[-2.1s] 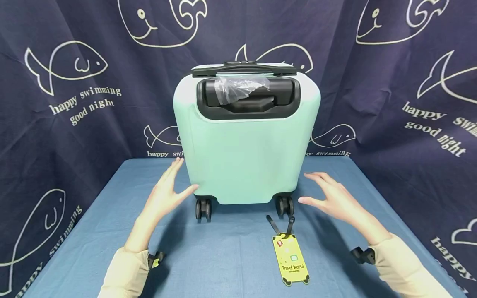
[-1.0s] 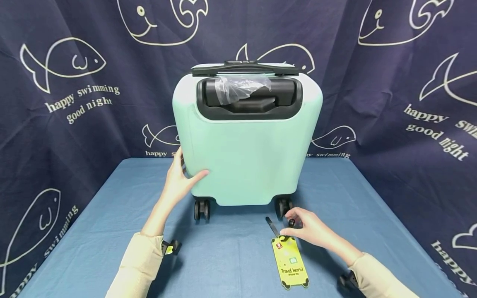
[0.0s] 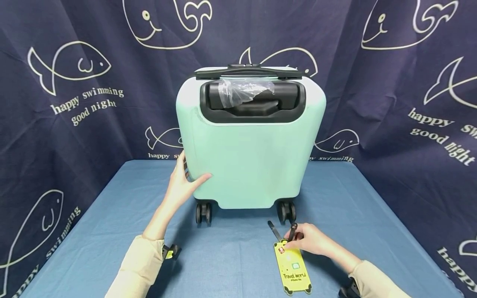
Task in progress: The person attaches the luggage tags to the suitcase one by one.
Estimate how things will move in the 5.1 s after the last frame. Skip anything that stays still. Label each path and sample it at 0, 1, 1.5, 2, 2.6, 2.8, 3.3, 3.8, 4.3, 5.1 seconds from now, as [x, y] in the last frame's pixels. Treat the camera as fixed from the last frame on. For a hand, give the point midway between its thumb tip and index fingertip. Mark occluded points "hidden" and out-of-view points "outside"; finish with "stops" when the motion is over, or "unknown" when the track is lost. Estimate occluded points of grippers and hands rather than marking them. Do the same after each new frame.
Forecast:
yellow luggage tag with black strap: [293, 267] [293, 262] [295, 262] [297, 254] [301, 246] [303, 243] [307, 232] [311, 218] [311, 204] [308, 182]
right hand: [289, 245] [289, 238] [292, 236] [299, 234] [307, 231] [306, 226] [311, 214] [316, 199] [319, 183] [317, 163]

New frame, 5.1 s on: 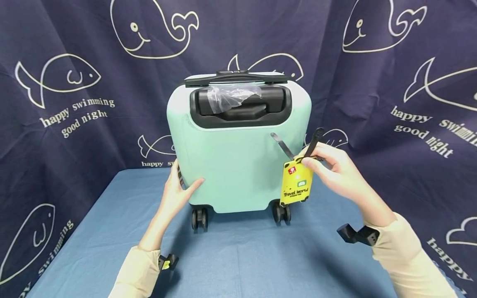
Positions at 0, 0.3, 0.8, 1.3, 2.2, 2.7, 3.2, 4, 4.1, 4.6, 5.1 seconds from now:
yellow luggage tag with black strap: [297, 180] [302, 171] [301, 150] [300, 131] [281, 105] [273, 101] [261, 100] [261, 93] stops
right hand: [305, 162] [310, 150] [312, 126] [309, 103] [281, 77] [264, 76] [259, 77] [254, 70] stops

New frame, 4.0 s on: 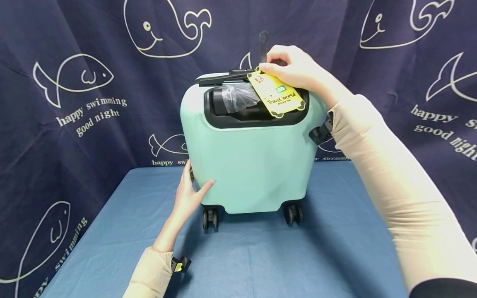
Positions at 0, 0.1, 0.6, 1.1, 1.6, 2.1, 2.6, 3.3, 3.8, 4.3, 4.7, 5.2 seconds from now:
left hand: [205, 168] [205, 168] [205, 168] [206, 169] [196, 166] [188, 157] [178, 138] [174, 109] [181, 89] [199, 70] [219, 55] [238, 51]

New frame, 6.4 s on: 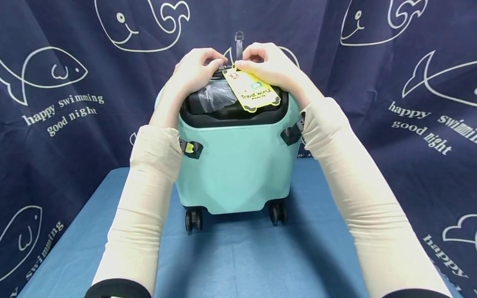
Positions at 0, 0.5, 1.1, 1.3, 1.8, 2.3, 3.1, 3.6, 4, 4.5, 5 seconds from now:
right hand: [245, 65] [245, 65] [243, 65] [241, 63] [243, 63] [243, 62] [243, 56] [244, 54] [245, 53] [244, 52] [248, 47]

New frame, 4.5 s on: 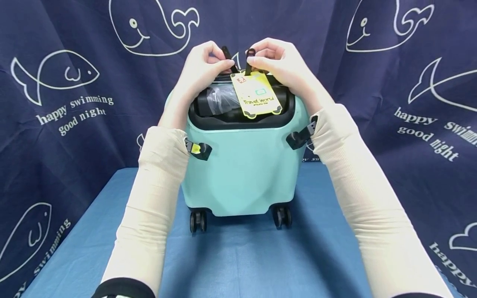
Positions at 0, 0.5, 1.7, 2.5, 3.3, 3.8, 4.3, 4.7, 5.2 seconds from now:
left hand: [232, 63] [234, 64] [241, 62] [242, 64] [239, 63] [239, 65] stops

